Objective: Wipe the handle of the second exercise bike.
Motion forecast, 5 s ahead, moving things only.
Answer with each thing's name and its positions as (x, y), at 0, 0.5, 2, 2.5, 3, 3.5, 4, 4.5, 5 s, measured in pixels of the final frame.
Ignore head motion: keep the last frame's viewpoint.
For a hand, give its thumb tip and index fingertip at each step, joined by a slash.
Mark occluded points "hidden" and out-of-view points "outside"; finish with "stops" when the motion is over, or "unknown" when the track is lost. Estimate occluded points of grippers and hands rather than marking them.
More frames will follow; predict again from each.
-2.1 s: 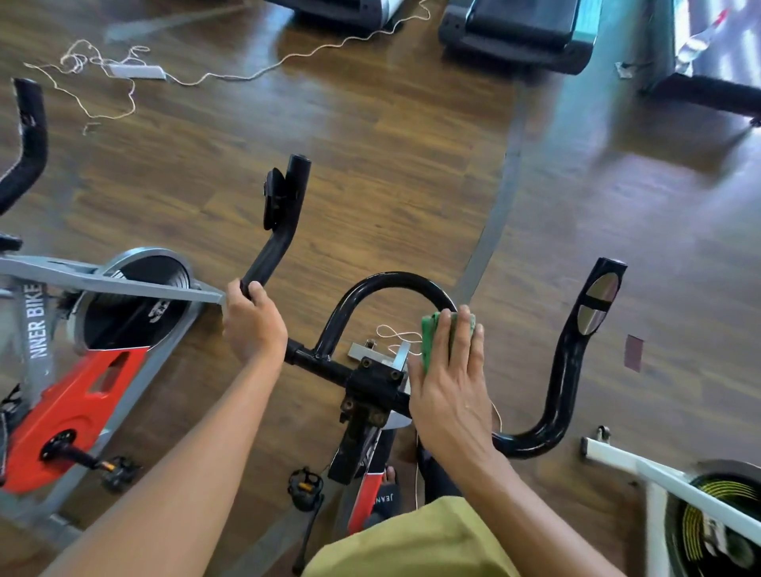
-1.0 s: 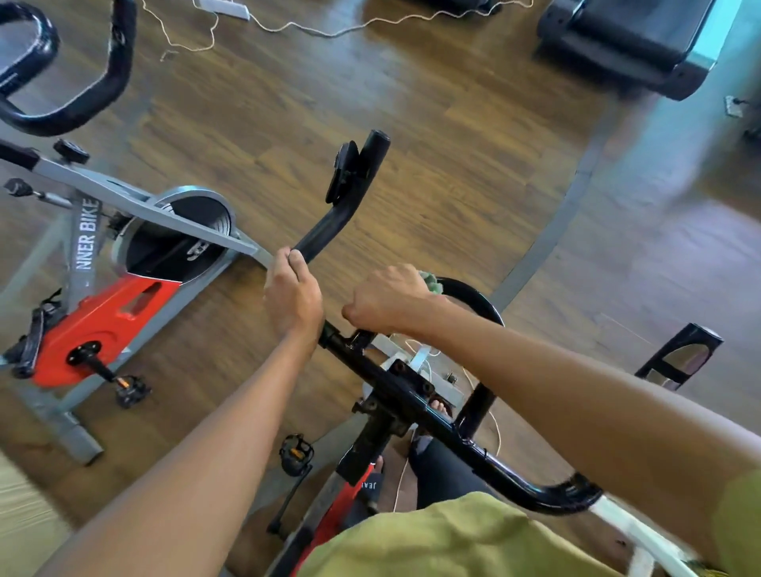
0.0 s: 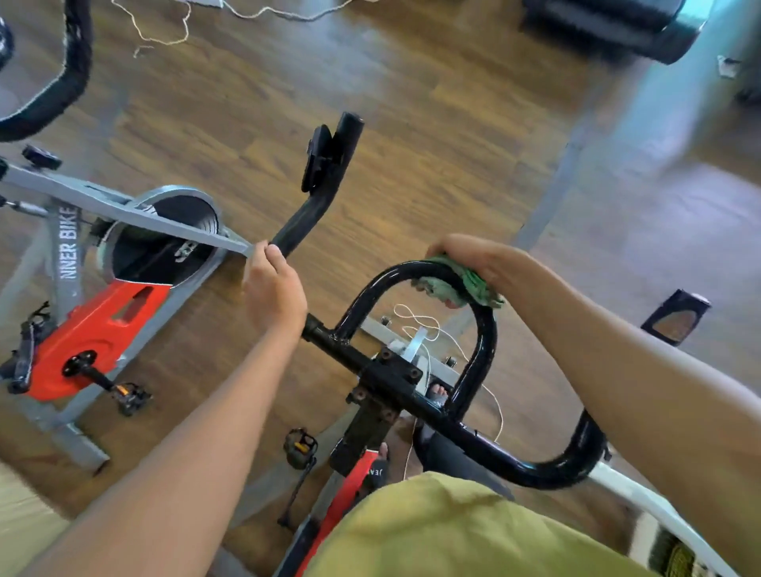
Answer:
green cleaning cloth: (458, 283) (478, 372) (470, 302) (491, 324) (436, 277) (325, 342) (327, 341) (342, 332) (299, 362)
left hand: (262, 245)/(269, 244) (264, 246)/(273, 248) (266, 246)/(268, 243) (268, 247)/(271, 245) (269, 242)/(273, 238) (269, 243)/(273, 235) (270, 241)/(279, 237) (244, 261)/(252, 259) (264, 314)/(305, 298)
right hand: (428, 262)/(418, 289) (485, 338)/(458, 339) (474, 273)/(471, 262) (486, 295)/(486, 302) (418, 272)/(436, 231) (325, 372)/(306, 332) (331, 378)/(309, 341) (326, 343)/(320, 286) (285, 320)/(278, 331)

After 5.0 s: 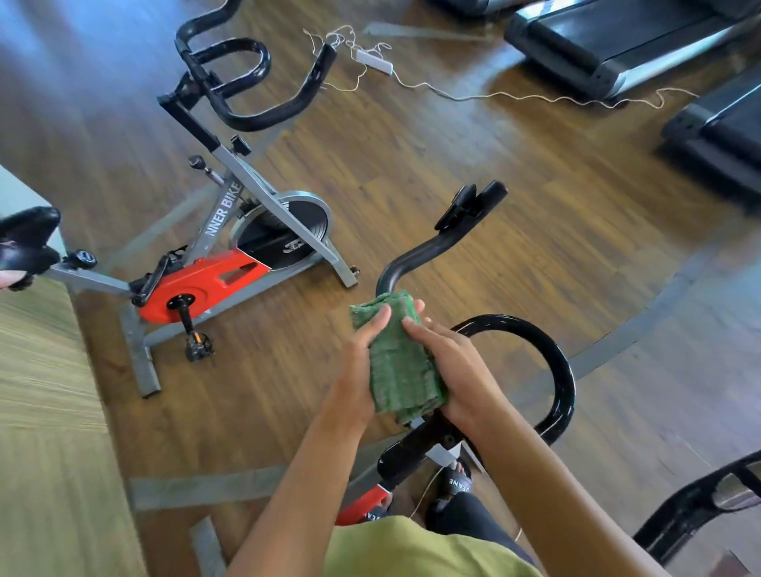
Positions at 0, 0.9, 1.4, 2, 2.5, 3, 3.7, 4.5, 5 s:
green cleaning cloth: (400, 357) (410, 359) (386, 297) (496, 195) (472, 232) (499, 186) (424, 247) (396, 327) (404, 262)
loose black handlebar pulse sensor: (457, 207) (457, 207) (457, 207) (469, 226) (470, 214) (497, 213) (487, 221) stops
left hand: (389, 308)/(419, 308) (366, 322)/(406, 325) (382, 244)/(412, 285) (516, 174)/(510, 215) (496, 214)/(487, 231) (493, 163)/(499, 188) (432, 229)/(414, 260) (397, 301)/(370, 305) (419, 265)/(396, 233)
right hand: (404, 318)/(392, 325) (458, 285)/(469, 322) (477, 283)/(488, 322) (481, 280)/(487, 318) (486, 279)/(494, 319) (488, 278)/(489, 318) (488, 281)/(490, 320) (491, 287)/(489, 322) (485, 282)/(492, 322)

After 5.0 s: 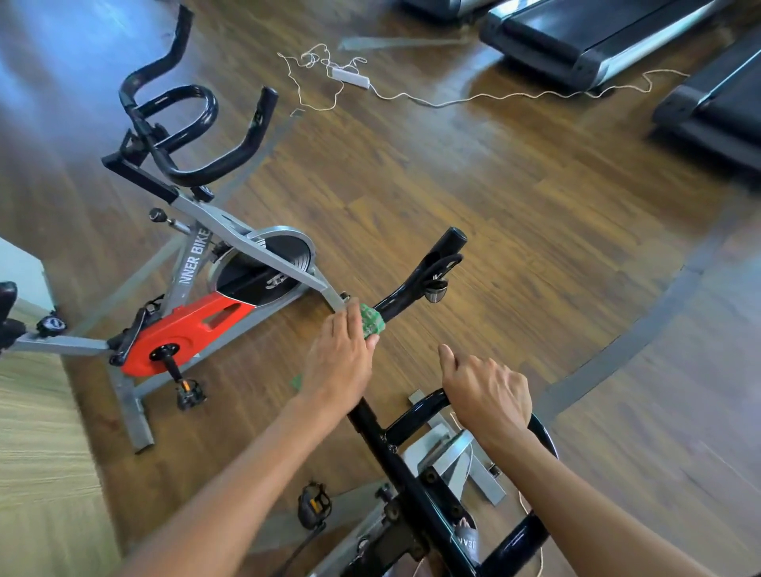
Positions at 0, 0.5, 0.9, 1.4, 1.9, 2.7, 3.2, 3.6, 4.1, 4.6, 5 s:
green cleaning cloth: (360, 327) (400, 289) (418, 242) (451, 241) (429, 275) (319, 320) (485, 341) (509, 332) (430, 290) (469, 240) (368, 345)
loose black handlebar pulse sensor: (438, 280) (438, 280) (438, 280) (438, 280) (438, 280) (438, 280) (442, 283) (445, 285) (428, 241) (430, 242) (423, 249)
left hand: (377, 330)/(350, 294) (423, 295)/(407, 265) (426, 222)/(427, 228) (464, 251)/(444, 213) (432, 293)/(420, 242) (333, 330)/(310, 307) (499, 310)/(513, 307) (460, 303)/(450, 275) (415, 234)/(444, 230) (430, 237)/(452, 233) (445, 243)/(443, 237)
right hand: (453, 344)/(465, 388) (455, 343)/(464, 383) (455, 341)/(466, 386) (455, 340)/(463, 380) (457, 341)/(464, 383) (453, 333)/(456, 343) (484, 310)/(456, 301) (531, 297)/(508, 302) (456, 248)/(444, 247) (467, 228)/(476, 233) (349, 331)/(376, 327)

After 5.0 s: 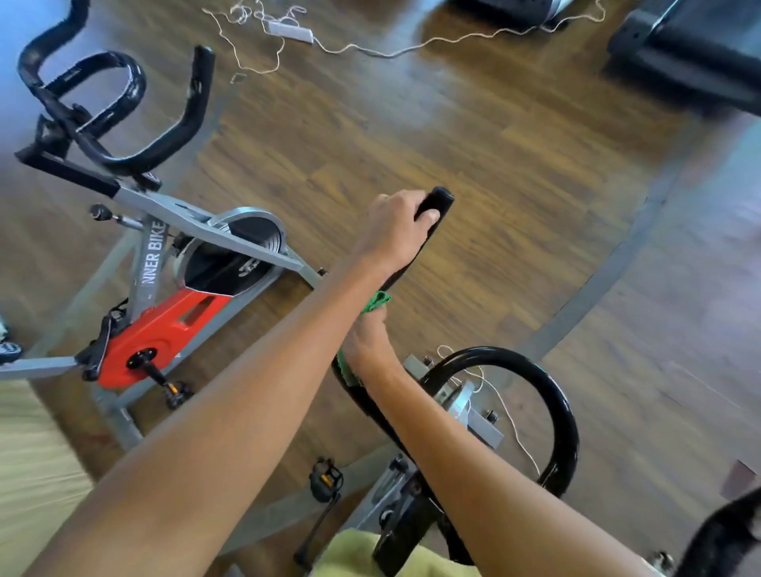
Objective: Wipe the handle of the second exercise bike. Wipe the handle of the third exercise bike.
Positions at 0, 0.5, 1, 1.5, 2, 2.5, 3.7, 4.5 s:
green cleaning cloth: (363, 324) (345, 355) (406, 399) (447, 359) outside outside outside outside
loose black handlebar pulse sensor: (409, 213) (402, 219) (396, 226) stops
left hand: (431, 205)/(428, 199) (431, 209)/(429, 198) (360, 286)/(359, 293) (369, 295)/(361, 278) outside outside outside outside
right hand: (341, 312)/(367, 304) (331, 368)/(351, 330) (377, 439)/(362, 390) (426, 369)/(421, 334) outside outside outside outside

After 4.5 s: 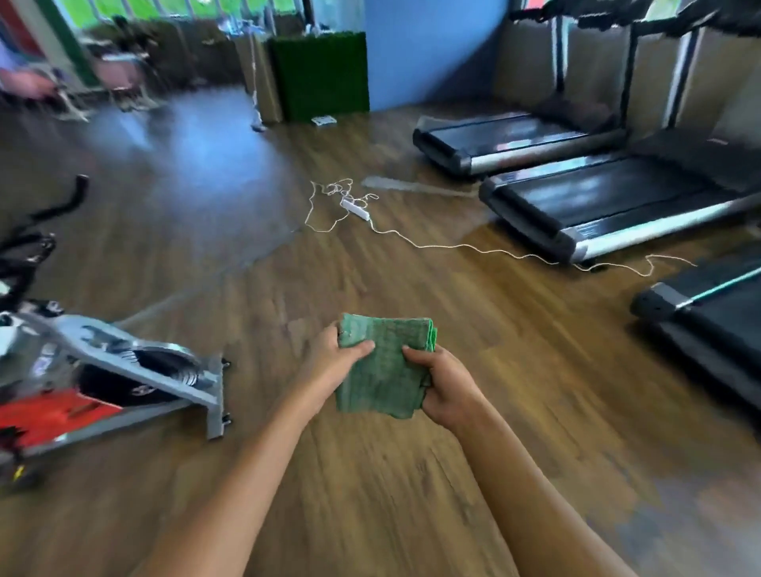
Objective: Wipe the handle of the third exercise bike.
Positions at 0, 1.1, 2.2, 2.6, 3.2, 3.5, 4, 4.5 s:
green cleaning cloth: (384, 364) (87, 249) (27, 190) (55, 222) outside outside (6, 284) (13, 293)
left hand: (374, 339)/(367, 331) (29, 252)/(38, 248) (5, 178)/(10, 177) (45, 206)/(44, 207) (5, 266)/(16, 260) (11, 274)/(22, 266) (15, 275)/(23, 274) (13, 275)/(24, 277)
right hand: (398, 355)/(388, 343) (68, 241)/(68, 248) (16, 176)/(30, 181) (54, 208)/(65, 209) outside/(6, 269) outside/(5, 277) (4, 262)/(37, 272) (1, 264)/(51, 285)

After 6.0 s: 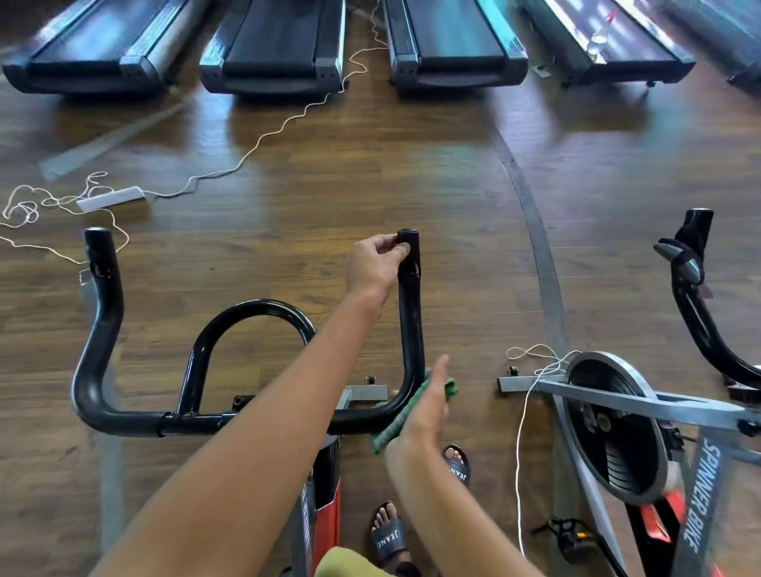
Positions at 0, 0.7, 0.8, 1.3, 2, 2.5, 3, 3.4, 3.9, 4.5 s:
green cleaning cloth: (410, 414) (407, 305) (401, 298) (405, 217) (394, 309) (400, 377) (377, 386) (401, 350) (403, 279) (401, 245)
left hand: (405, 247)/(405, 241) (420, 269)/(434, 280) (408, 261)/(424, 269) (394, 197)/(419, 224) (398, 291)/(414, 324) (424, 370)/(391, 394) (431, 366)/(399, 376) (434, 322)/(389, 317) (425, 264)/(382, 260) (423, 234)/(380, 224)
right hand: (431, 346)/(416, 370) (402, 287)/(404, 276) (405, 273)/(412, 266) (414, 234)/(410, 226) (416, 235)/(412, 231) (418, 235)/(414, 233) (415, 236)/(412, 235) (411, 236)/(411, 237) (438, 193)/(409, 228) (422, 199)/(426, 236)

